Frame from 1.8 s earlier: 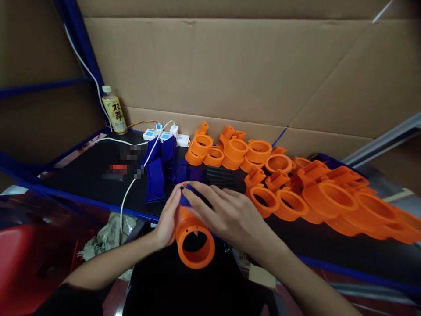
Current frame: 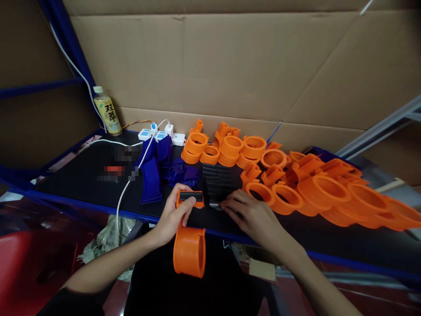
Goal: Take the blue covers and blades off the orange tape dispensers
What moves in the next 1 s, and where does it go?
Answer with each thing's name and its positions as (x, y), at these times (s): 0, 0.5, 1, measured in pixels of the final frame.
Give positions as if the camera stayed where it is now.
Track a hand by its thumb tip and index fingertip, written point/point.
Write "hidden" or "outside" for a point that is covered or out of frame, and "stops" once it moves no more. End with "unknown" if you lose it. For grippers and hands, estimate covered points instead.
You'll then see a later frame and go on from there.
black plastic insert: (191, 197) (196, 203) (233, 186)
left hand: (194, 196)/(191, 193) (205, 205)/(198, 199) (196, 195)/(195, 197)
right hand: (226, 206)/(222, 207) (211, 212)/(203, 203) (241, 184)/(235, 181)

